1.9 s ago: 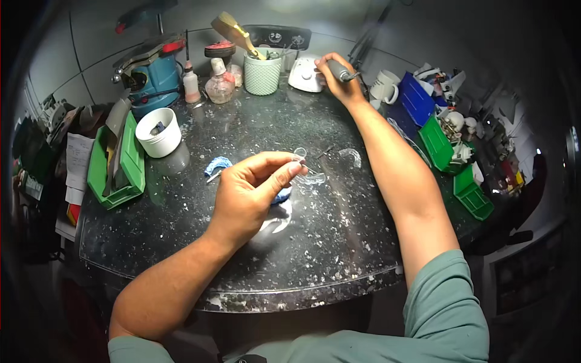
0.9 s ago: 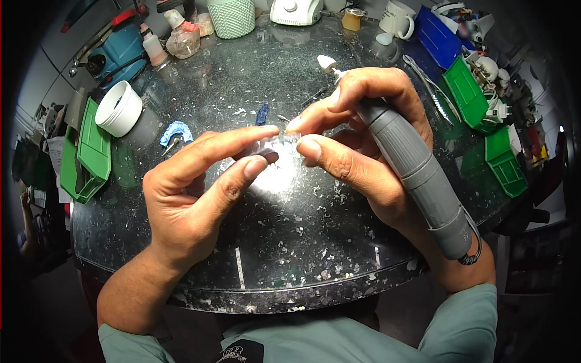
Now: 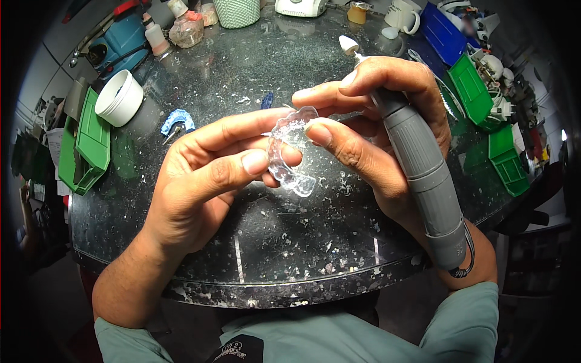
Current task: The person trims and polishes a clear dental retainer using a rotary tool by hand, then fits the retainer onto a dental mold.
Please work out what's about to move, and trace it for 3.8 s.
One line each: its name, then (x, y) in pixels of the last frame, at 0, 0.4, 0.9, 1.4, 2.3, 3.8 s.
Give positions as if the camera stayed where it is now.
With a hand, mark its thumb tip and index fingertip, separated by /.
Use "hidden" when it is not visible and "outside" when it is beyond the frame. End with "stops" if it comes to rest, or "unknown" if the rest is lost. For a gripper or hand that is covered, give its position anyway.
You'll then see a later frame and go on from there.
clear dental retainer: (280, 152) (260, 125) (264, 135) (271, 144) (283, 140) (265, 130)
gray rotary tool: (420, 168) (421, 162) (428, 165) (424, 170) (437, 166) (432, 196)
left hand: (254, 155)/(277, 114) (235, 153)/(235, 96) (248, 164)/(243, 122) (270, 170)/(264, 105) (259, 182)/(246, 117) (257, 184)/(255, 126)
right hand: (322, 133)/(350, 71) (316, 149)/(341, 79) (319, 140)/(351, 75) (314, 156)/(356, 77) (333, 135)/(374, 60) (377, 221)/(378, 96)

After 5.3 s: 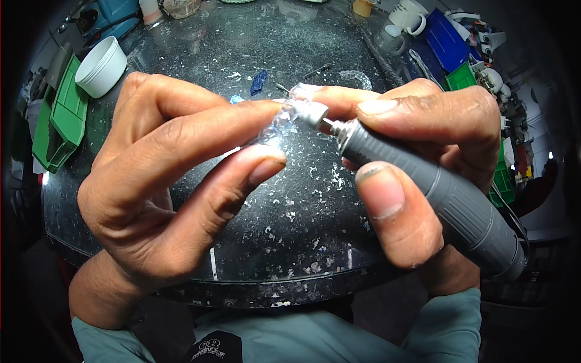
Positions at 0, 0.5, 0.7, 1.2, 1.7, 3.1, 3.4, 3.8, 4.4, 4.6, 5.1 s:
clear dental retainer: (283, 118) (282, 113) (271, 105) (268, 105) (280, 113) (295, 122) (289, 124) (269, 171) (300, 144) (295, 139) (258, 106)
gray rotary tool: (428, 191) (436, 192) (424, 196) (442, 183) (438, 178) (444, 178) (449, 182) (449, 183) (468, 183) (464, 250) (446, 175)
left hand: (260, 169)/(260, 112) (260, 170)/(257, 112) (257, 164)/(251, 108) (247, 154)/(252, 105) (250, 162)/(252, 110) (269, 164)/(260, 125) (254, 153)/(271, 145) (235, 139)/(271, 170) (266, 174)/(264, 110) (284, 204)/(243, 126) (244, 142)/(221, 92)
right hand: (358, 180)/(391, 87) (354, 223)/(391, 110) (321, 224)/(358, 124) (377, 186)/(402, 81) (354, 162)/(381, 92) (316, 142)/(371, 43) (315, 149)/(391, 41) (318, 153)/(402, 52) (381, 194)/(438, 16) (419, 302)/(417, 196) (338, 104)/(360, 58)

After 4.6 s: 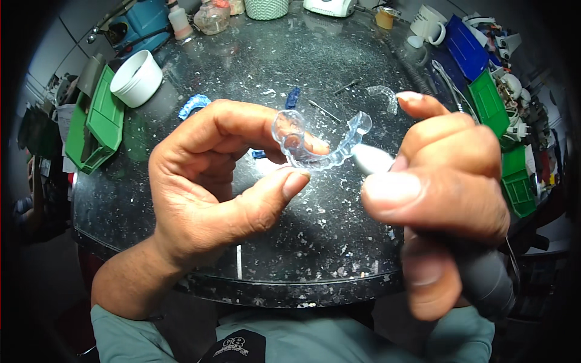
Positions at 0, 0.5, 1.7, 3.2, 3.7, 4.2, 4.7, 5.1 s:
clear dental retainer: (320, 152) (289, 124) (302, 137) (283, 138) (282, 141) (283, 141) (281, 138) (280, 133)
gray rotary tool: (458, 245) (452, 181) (434, 194) (410, 196) (409, 192) (409, 193) (408, 193) (411, 186)
left hand: (310, 206)/(276, 142) (277, 155)/(256, 111) (296, 168)/(303, 135) (287, 157)/(284, 104) (281, 154)/(281, 108) (279, 151)/(278, 110) (278, 150)/(279, 106) (286, 152)/(288, 107)
right hand: (420, 292)/(415, 198) (356, 122)/(373, 79) (331, 159)/(369, 100) (331, 189)/(360, 130) (335, 186)/(353, 132) (335, 183)/(351, 131) (327, 190)/(349, 133) (333, 185)/(355, 127)

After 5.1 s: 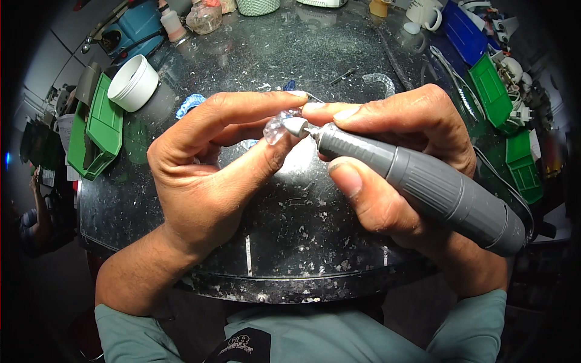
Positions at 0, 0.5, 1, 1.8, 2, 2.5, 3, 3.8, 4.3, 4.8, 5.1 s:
clear dental retainer: (279, 127) (281, 122) (285, 120) (281, 120) (280, 120) (282, 118) (286, 120) (284, 120) (276, 119) (270, 122) (284, 108)
gray rotary tool: (416, 177) (415, 179) (418, 180) (415, 177) (414, 176) (415, 177) (417, 177) (414, 181) (417, 180) (426, 172) (435, 170)

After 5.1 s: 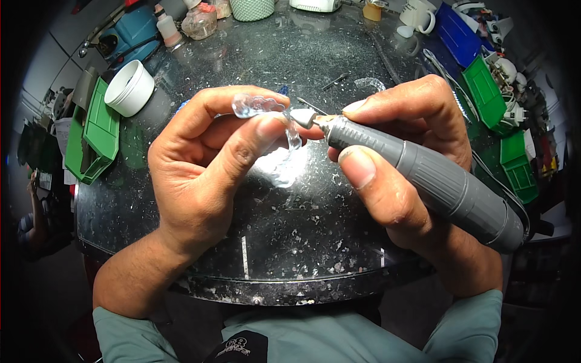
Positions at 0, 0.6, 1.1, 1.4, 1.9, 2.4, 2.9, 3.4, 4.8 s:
clear dental retainer: (275, 115) (254, 158) (262, 160) (259, 157) (256, 154) (254, 155) (253, 157) stops
gray rotary tool: (422, 172) (413, 184) (402, 189) (403, 184) (401, 188) (403, 188) (403, 190) (405, 189) (420, 177)
left hand: (276, 126)/(272, 95) (250, 118)/(266, 149) (264, 130)/(273, 149) (265, 129)/(273, 151) (259, 124)/(267, 150) (255, 120)/(267, 150) (256, 118)/(265, 144) stops
right hand: (349, 167)/(359, 112) (336, 180)/(354, 128) (320, 192)/(335, 141) (325, 190)/(335, 144) (321, 194)/(330, 148) (319, 196)/(331, 148) (314, 203)/(329, 152) (317, 198)/(328, 150) (348, 174)/(353, 124)

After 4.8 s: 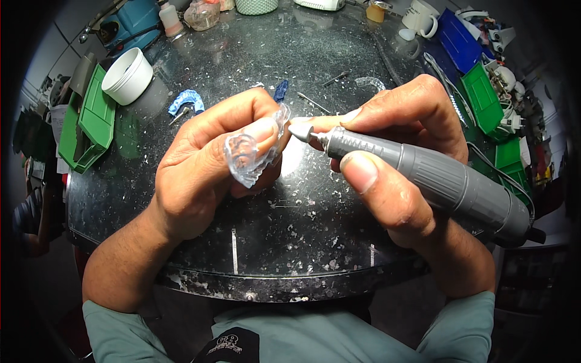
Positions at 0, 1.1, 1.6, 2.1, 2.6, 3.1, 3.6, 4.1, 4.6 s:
clear dental retainer: (256, 151) (265, 144) (254, 136) (293, 116) (302, 123) (311, 130) (282, 111) (284, 112) (278, 106)
gray rotary tool: (425, 175) (411, 173) (419, 174) (443, 173) (454, 180) (470, 180) (424, 204) (415, 202) (415, 205)
left hand: (261, 110)/(270, 137) (249, 117)/(274, 150) (252, 102)/(274, 143) (237, 80)/(284, 81) (275, 143)/(273, 87) (285, 161)/(282, 130) (270, 148)/(257, 120) (268, 150)/(262, 124) (259, 145)/(256, 122)
right hand: (353, 169)/(360, 119) (333, 173)/(339, 132) (347, 172)/(348, 123) (340, 129)/(364, 59) (354, 126)/(391, 48) (378, 129)/(423, 40) (332, 207)/(363, 131) (326, 190)/(350, 134) (321, 200)/(354, 130)

